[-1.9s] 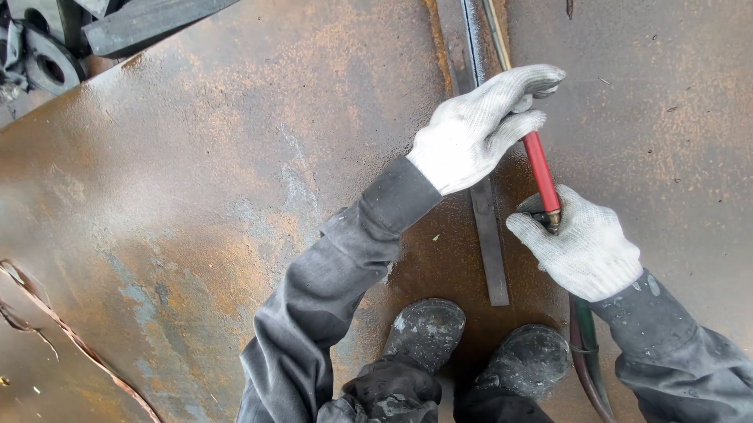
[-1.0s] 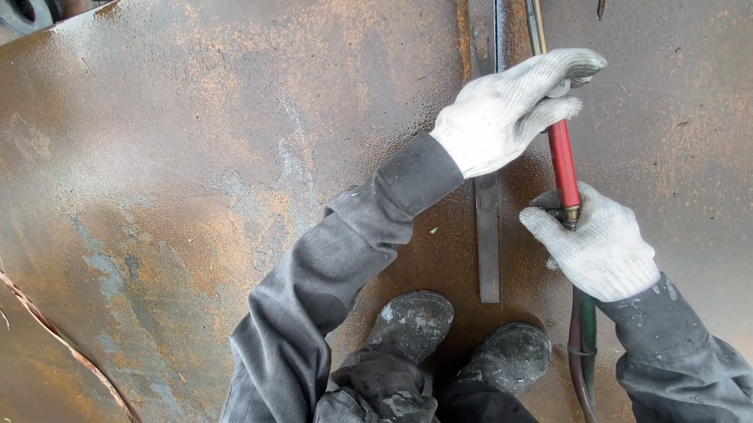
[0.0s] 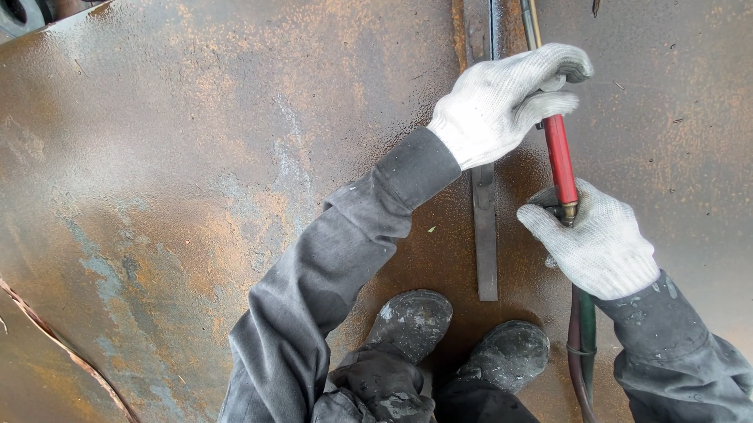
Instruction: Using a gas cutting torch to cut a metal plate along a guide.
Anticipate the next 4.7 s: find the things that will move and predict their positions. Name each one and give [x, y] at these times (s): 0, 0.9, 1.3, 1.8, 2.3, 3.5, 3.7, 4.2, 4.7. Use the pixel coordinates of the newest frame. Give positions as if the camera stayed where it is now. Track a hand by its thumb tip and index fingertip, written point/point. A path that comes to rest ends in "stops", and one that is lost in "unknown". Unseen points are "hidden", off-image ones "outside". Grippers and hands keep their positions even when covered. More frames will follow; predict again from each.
gas cutting torch with red handle: [554, 127] [560, 133] [578, 127] [601, 299] [568, 149] [545, 120] [546, 123] [544, 117] [545, 126]
left hand: [569, 102]/[578, 62] [581, 118]/[583, 58] [598, 94]/[614, 60] [618, 297]/[670, 265] [586, 128]/[612, 81] [566, 95]/[565, 48] [568, 97]/[565, 48] [563, 90]/[569, 51] [568, 107]/[563, 54]
right hand: [519, 212]/[545, 212] [519, 215]/[544, 213] [533, 214]/[551, 208] [551, 333]/[578, 323] [521, 235]/[540, 236] [508, 206]/[533, 212] stops

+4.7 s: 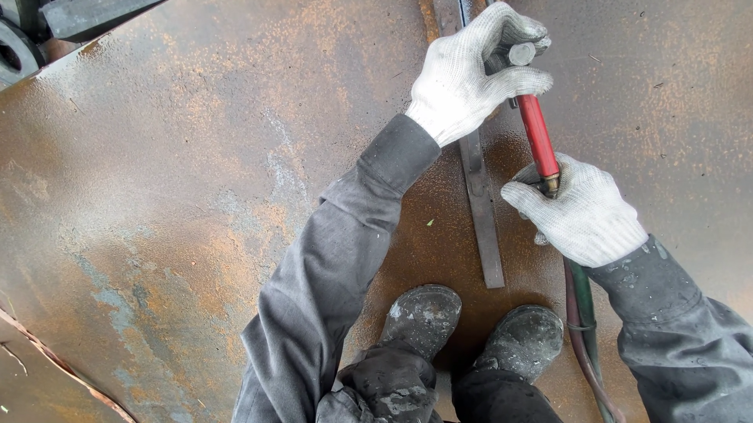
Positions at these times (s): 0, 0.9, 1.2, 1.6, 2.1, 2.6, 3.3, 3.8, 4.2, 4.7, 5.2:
gas cutting torch with red handle: [528, 106] [532, 110] [534, 114] [575, 221] [568, 383] [553, 301] [547, 299] [555, 305] [546, 299] [538, 304] [540, 302]
left hand: [547, 84]/[536, 34] [550, 88]/[540, 34] [552, 93]/[542, 43] [580, 199]/[601, 174] [590, 420]/[621, 402] [568, 327]/[595, 305] [560, 314]/[584, 290] [572, 309]/[592, 276] [564, 307]/[583, 279] [554, 320]/[572, 298] [559, 322]/[571, 299]
right hand: [501, 189]/[529, 190] [506, 193]/[531, 193] [505, 196]/[530, 196] [531, 276]/[556, 261] [526, 418]/[543, 401] [524, 356]/[543, 345] [521, 359]/[540, 346] [523, 352]/[536, 339] [516, 347]/[529, 336] [519, 364]/[533, 354] [519, 361]/[533, 352]

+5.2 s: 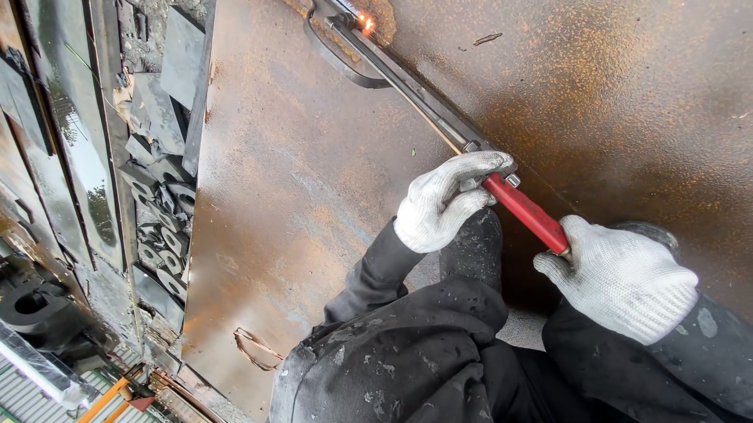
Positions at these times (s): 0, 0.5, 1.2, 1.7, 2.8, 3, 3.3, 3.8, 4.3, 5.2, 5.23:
gas cutting torch with red handle: [495, 184] [495, 187] [494, 192] [494, 195] [500, 203] [500, 203] [502, 204] [505, 206] [506, 209] [504, 203] [504, 202]
left hand: [484, 197]/[494, 163] [484, 197]/[493, 167] [487, 207]/[479, 175] [492, 223]/[477, 177] [500, 234]/[486, 184] [501, 232]/[487, 185] [502, 234]/[489, 187] [505, 238]/[489, 192] [506, 240]/[496, 193] [485, 222]/[491, 201] [486, 221]/[492, 196]
right hand: [540, 263]/[571, 246] [537, 263]/[569, 248] [537, 271]/[567, 253] [538, 276]/[570, 260] [541, 286]/[573, 272] [541, 286]/[573, 272] [543, 287]/[574, 272] [544, 289]/[576, 273] [546, 292]/[576, 275] [537, 273]/[569, 259] [537, 272]/[569, 259]

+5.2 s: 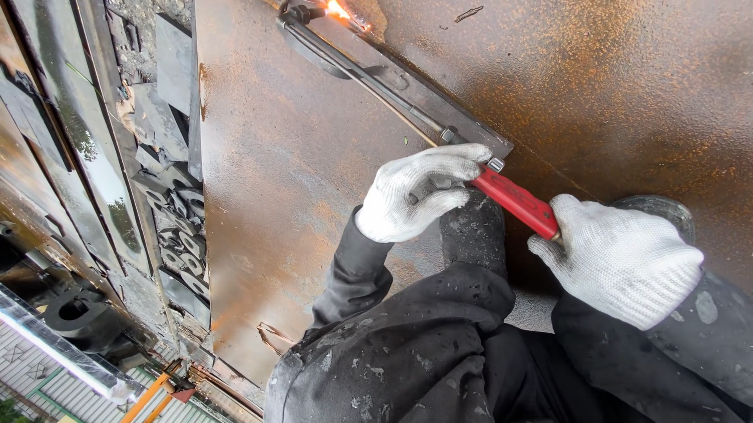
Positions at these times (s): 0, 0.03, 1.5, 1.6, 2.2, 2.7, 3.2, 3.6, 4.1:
left hand: [466, 201]/[469, 180] [466, 200]/[469, 174] [469, 193]/[481, 157] [472, 191]/[480, 146] [471, 189]/[477, 147] [472, 191]/[478, 150] [477, 194]/[473, 157] [480, 208]/[471, 160] [482, 211]/[472, 162]
right hand: [533, 247]/[565, 230] [532, 247]/[564, 230] [540, 243]/[575, 224] [539, 242]/[574, 223] [539, 246]/[574, 226] [540, 248]/[576, 229] [541, 250]/[574, 230] [542, 252]/[577, 233] [543, 254]/[583, 239]

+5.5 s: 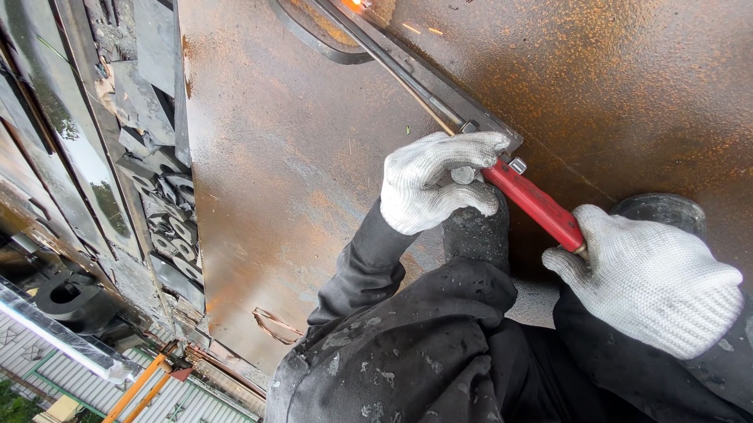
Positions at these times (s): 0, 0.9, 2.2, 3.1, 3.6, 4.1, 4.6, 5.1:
gas cutting torch with red handle: [499, 174] [505, 177] [509, 183] [511, 186] [510, 187] [509, 187] [524, 203] [519, 189]
left hand: [494, 212]/[487, 158] [498, 220]/[495, 161] [502, 225]/[501, 166] [505, 226]/[504, 169] [503, 227]/[502, 170] [504, 229]/[501, 172] [495, 224]/[512, 200] [510, 219]/[525, 175]
right hand: [551, 259]/[591, 241] [554, 264]/[593, 248] [558, 270]/[596, 254] [557, 271]/[593, 254] [559, 270]/[594, 254] [558, 272]/[591, 255] [559, 273]/[589, 255] [565, 267]/[598, 250]

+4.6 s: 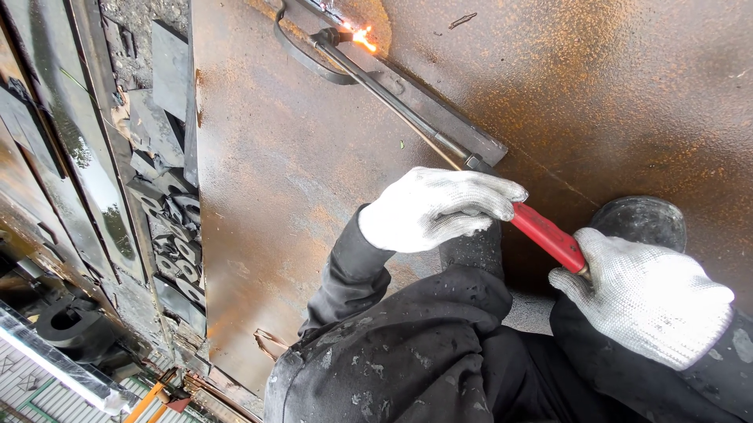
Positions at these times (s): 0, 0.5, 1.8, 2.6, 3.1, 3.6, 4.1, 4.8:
gas cutting torch with red handle: [518, 213] [513, 199] [506, 197] [507, 199] [509, 202] [511, 205] stops
left hand: [489, 231]/[504, 208] [502, 226]/[515, 184] [494, 213]/[503, 181] [497, 228]/[497, 188] [499, 233]/[497, 189] [501, 241]/[499, 194] stops

